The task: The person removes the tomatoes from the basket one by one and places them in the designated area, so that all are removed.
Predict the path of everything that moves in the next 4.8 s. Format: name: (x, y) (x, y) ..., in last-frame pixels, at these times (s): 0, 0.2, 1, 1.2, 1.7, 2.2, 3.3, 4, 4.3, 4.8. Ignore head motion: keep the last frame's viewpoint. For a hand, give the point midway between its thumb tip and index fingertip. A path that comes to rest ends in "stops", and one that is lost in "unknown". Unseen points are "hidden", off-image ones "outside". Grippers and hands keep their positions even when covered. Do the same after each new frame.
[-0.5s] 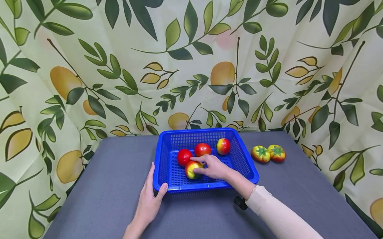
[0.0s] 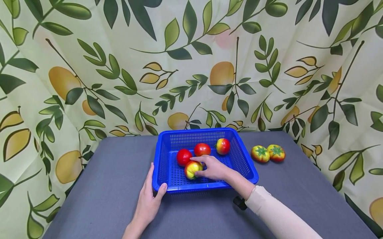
red and yellow tomato: (193, 170) (194, 170) (193, 171) (193, 171) (194, 171) (194, 172) (213, 159) (238, 160) (259, 159) (290, 161)
right hand: (193, 168) (193, 168) (193, 169) (193, 169) (193, 169) (194, 170) (217, 155) (246, 155) (269, 155) (300, 159)

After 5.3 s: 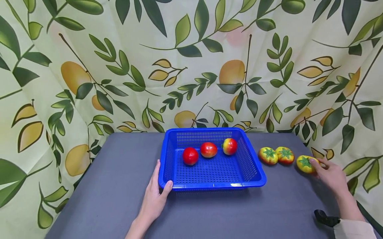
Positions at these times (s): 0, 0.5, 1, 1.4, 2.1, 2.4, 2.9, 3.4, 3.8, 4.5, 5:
red and yellow tomato: (307, 164) (309, 165) (310, 164) (309, 161) (305, 158) (303, 157) stops
right hand: (321, 162) (321, 159) (318, 163) (318, 160) (314, 159) (311, 157) (311, 156) (312, 156) (312, 156) (315, 162) (317, 169)

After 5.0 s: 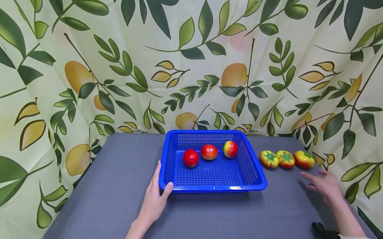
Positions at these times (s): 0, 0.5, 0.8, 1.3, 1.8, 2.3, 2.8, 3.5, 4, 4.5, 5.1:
right hand: (317, 173) (295, 167) (268, 165) (231, 166) (213, 168) (198, 158) (191, 151) (189, 159) (188, 162) stops

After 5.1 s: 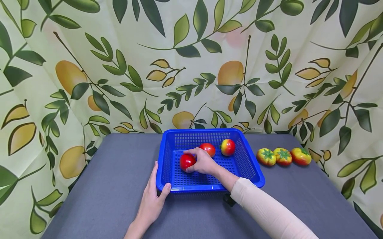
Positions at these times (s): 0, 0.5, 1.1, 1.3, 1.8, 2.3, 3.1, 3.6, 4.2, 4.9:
red and yellow tomato: (188, 163) (188, 162) (189, 162) (189, 161) (191, 157) (205, 154) (215, 160) (223, 161) (229, 161) (234, 161)
right hand: (186, 162) (186, 164) (187, 164) (187, 163) (189, 157) (205, 154) (218, 161) (227, 161) (233, 160) (239, 159)

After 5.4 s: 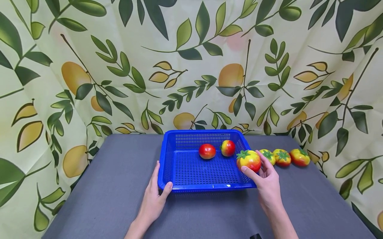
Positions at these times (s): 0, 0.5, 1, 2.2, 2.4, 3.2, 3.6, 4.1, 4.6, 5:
red and yellow tomato: (248, 162) (257, 162) (283, 167) (280, 171) (280, 173) (278, 175) (280, 174) (277, 175) stops
right hand: (254, 158) (262, 159) (289, 165) (287, 171) (286, 173) (285, 176) (286, 174) (282, 175) stops

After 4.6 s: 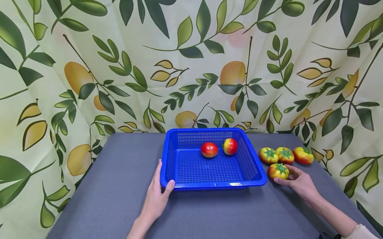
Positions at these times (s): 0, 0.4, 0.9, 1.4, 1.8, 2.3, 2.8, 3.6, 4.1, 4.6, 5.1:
right hand: (284, 173) (284, 172) (285, 172) (287, 172) (290, 169) (290, 159) (264, 156) (236, 151) (232, 146) stops

